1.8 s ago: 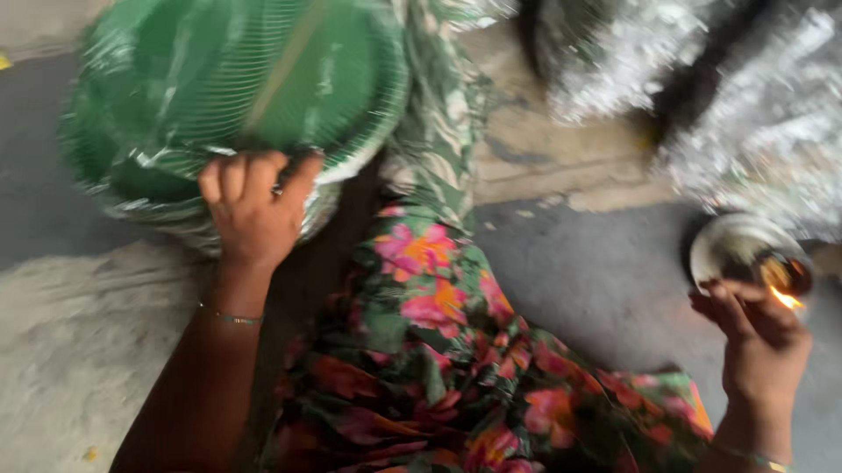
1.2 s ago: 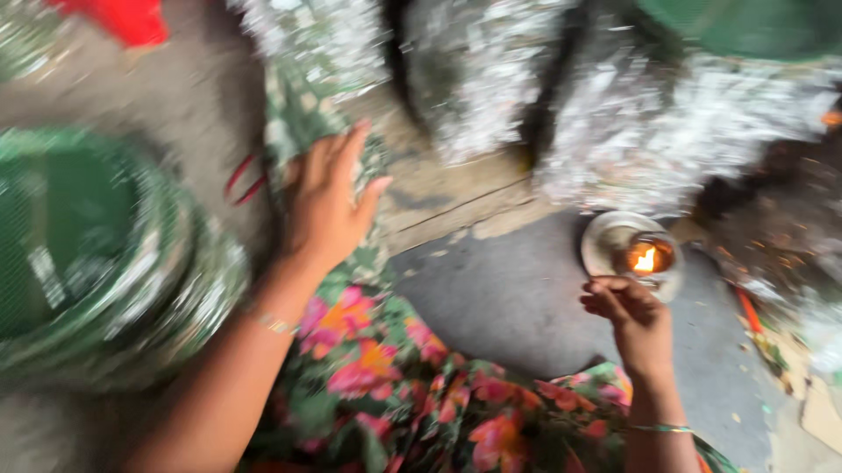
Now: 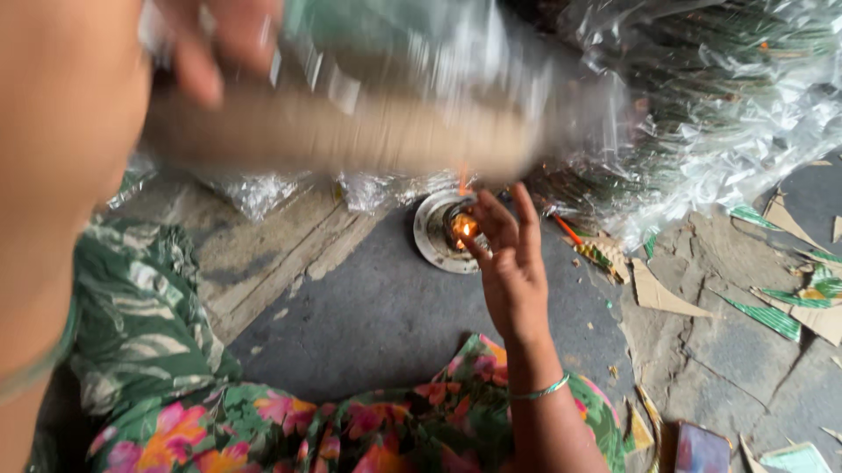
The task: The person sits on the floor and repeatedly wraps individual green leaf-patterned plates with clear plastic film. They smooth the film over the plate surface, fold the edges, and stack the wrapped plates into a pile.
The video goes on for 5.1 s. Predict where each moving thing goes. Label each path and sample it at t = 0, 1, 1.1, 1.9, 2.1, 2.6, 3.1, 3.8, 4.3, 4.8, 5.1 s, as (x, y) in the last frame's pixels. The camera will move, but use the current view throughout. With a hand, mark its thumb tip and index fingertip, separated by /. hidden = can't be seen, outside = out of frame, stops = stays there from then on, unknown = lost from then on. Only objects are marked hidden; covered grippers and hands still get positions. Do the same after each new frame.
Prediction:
plastic-wrapped green leaf-patterned plate: (375, 92) (322, 277) (328, 278) (294, 433) (332, 174) (355, 318) (397, 323) (357, 340) (366, 336) (384, 328) (342, 321)
left hand: outside (267, 302)/(235, 307) (280, 307)/(254, 321) (113, 311)/(109, 292) (214, 265)/(220, 260) (312, 243)/(306, 242) (367, 240)/(360, 244) (310, 265)/(307, 267) (252, 262)/(270, 271) (319, 342)/(312, 338) (275, 322)/(270, 310)
right hand: (501, 252)/(515, 208) (384, 310)/(426, 280) (381, 324)/(410, 328) (459, 280)/(447, 264) (388, 288)/(383, 309) (413, 271)/(423, 269) (469, 259)/(478, 260) (348, 286)/(356, 279) (395, 262)/(401, 262) (462, 260)/(462, 267) (427, 282)/(431, 281)

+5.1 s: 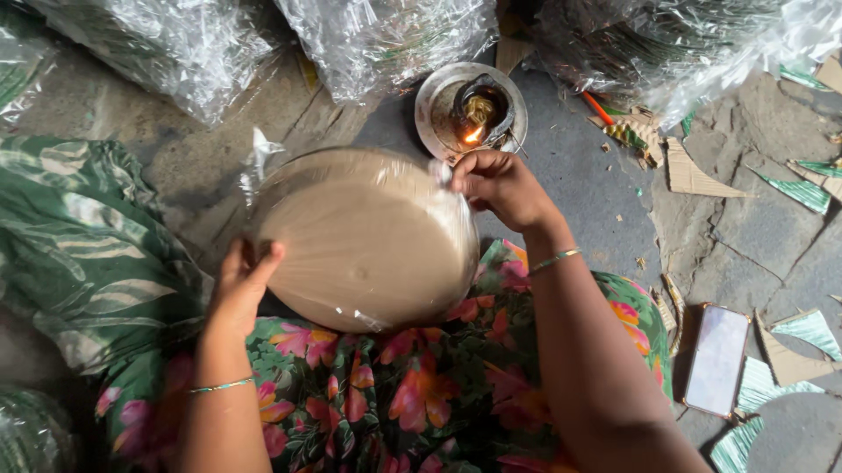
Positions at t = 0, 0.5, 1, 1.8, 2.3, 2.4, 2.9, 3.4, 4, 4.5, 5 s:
plastic-wrapped green leaf-patterned plate: (362, 239) (329, 195) (341, 194) (338, 200) (413, 229) (417, 225) (379, 242) (409, 281) (425, 235) (330, 258) outside
left hand: (283, 248)/(272, 234) (327, 291)/(314, 256) (288, 283)/(288, 284) (187, 189)/(188, 196) (324, 181)/(319, 189) (331, 184)/(325, 192) (265, 173)/(259, 171) (404, 178)/(397, 181) (361, 260)/(333, 251) (287, 300)/(189, 256) outside
right hand: (455, 183)/(459, 181) (437, 183)/(438, 150) (441, 237)/(442, 236) (481, 159)/(473, 168) (487, 155)/(488, 151) (490, 149)/(500, 147) (455, 192)/(454, 179) (429, 217)/(429, 211) (490, 149)/(488, 158) (453, 240)/(440, 210) (397, 239)/(384, 223)

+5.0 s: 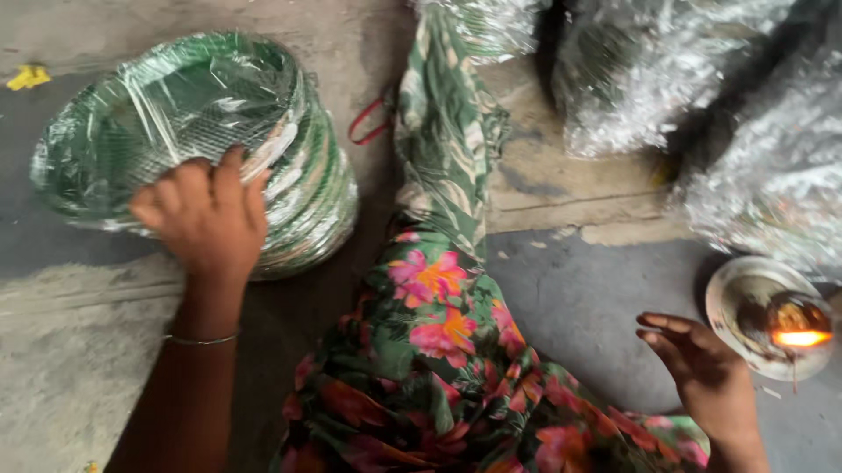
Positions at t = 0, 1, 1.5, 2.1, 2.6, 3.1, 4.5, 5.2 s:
plastic-wrapped green leaf-patterned plate: hidden outside (785, 186) (590, 262) (604, 253) (610, 254) (608, 324) (617, 330)
right hand: (652, 341)/(650, 321) (689, 350)/(693, 334) (719, 346)/(723, 328) outside/(830, 308) (660, 382)/(673, 392) (633, 353)/(622, 349) (730, 329)/(734, 343) (751, 347)/(763, 346)

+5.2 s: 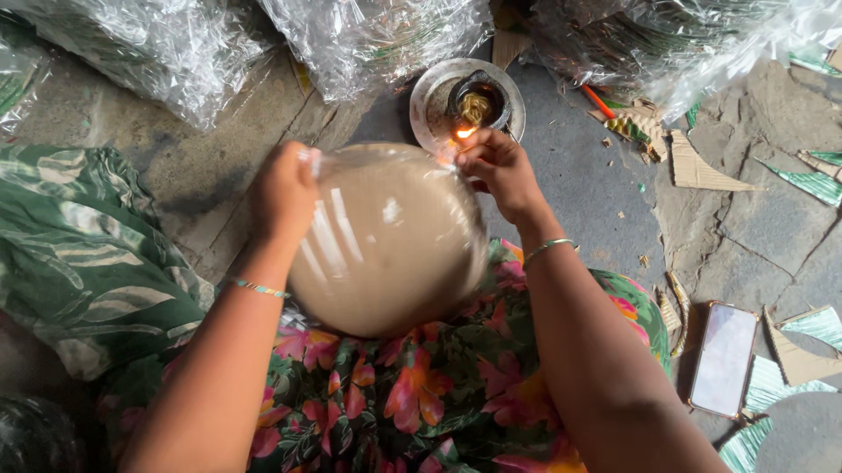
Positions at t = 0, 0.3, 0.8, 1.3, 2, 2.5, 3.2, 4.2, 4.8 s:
plastic-wrapped green leaf-patterned plate: (384, 239) (374, 263) (362, 288) (409, 238) (347, 251) (350, 277) (345, 204) (370, 246) (404, 229)
left hand: (313, 156)/(305, 156) (287, 187)/(281, 187) (158, 212)/(202, 210) (342, 278)/(323, 257) (274, 258)/(260, 239) (315, 305)/(253, 256) (291, 293)/(284, 294) (250, 183)/(247, 191) (313, 183)/(306, 188)
right hand: (461, 160)/(466, 151) (398, 199)/(392, 199) (320, 233)/(311, 217) (483, 143)/(482, 152) (452, 192)/(451, 189) (408, 224)/(388, 193) (445, 261)/(457, 267) (443, 164)/(450, 165) (481, 150)/(491, 151)

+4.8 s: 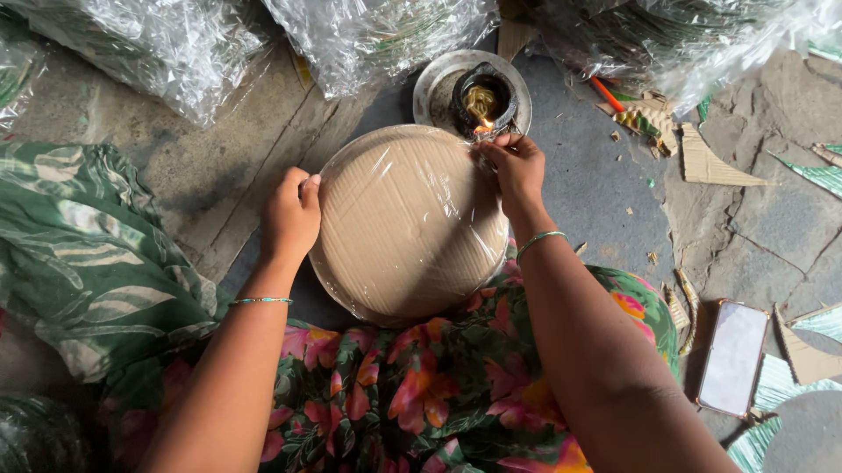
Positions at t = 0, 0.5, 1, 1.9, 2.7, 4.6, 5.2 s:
plastic-wrapped green leaf-patterned plate: (408, 223) (381, 256) (418, 241) (284, 273) outside hidden hidden
plastic-wrapped green leaf-patterned plate: hidden hidden hidden hidden hidden (273, 168) (330, 183)
left hand: (315, 178)/(308, 183) (309, 167)/(314, 165) (328, 146)/(320, 153) (246, 337)/(177, 336) outside outside (232, 299)/(237, 298)
right hand: (485, 143)/(495, 143) (426, 185)/(416, 179) (460, 137)/(464, 141) (451, 233)/(430, 193) outside (511, 116)/(487, 96) (452, 250)/(467, 243)

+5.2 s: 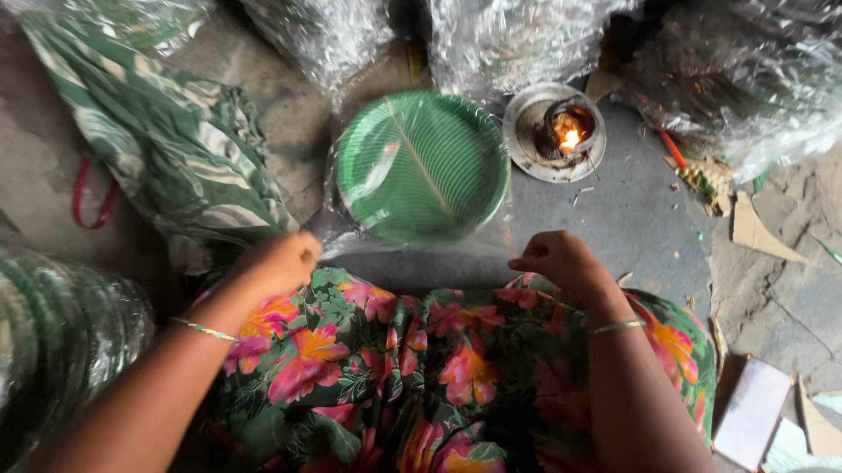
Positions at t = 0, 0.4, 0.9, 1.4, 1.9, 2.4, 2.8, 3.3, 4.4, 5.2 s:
plastic-wrapped green leaf-patterned plate: (422, 167) (421, 175) (414, 214) (475, 54) (451, 216) (478, 230) (461, 217) (473, 269) (448, 218) (418, 189)
left hand: (315, 243)/(315, 244) (381, 216)/(355, 228) (328, 269)/(329, 265) (326, 138)/(332, 144) (398, 131)/(391, 128) (455, 135)/(444, 136) (429, 120)/(422, 119) (419, 161)/(414, 168) (372, 220)/(354, 215) (364, 245)/(348, 191)
right hand: (512, 252)/(525, 251) (454, 234)/(489, 236) (526, 262)/(510, 248) (483, 184)/(480, 202) (522, 170)/(539, 179) (555, 171)/(567, 171) (541, 175)/(549, 165) (433, 192)/(432, 171) (546, 170)/(545, 175) (488, 226)/(500, 215)

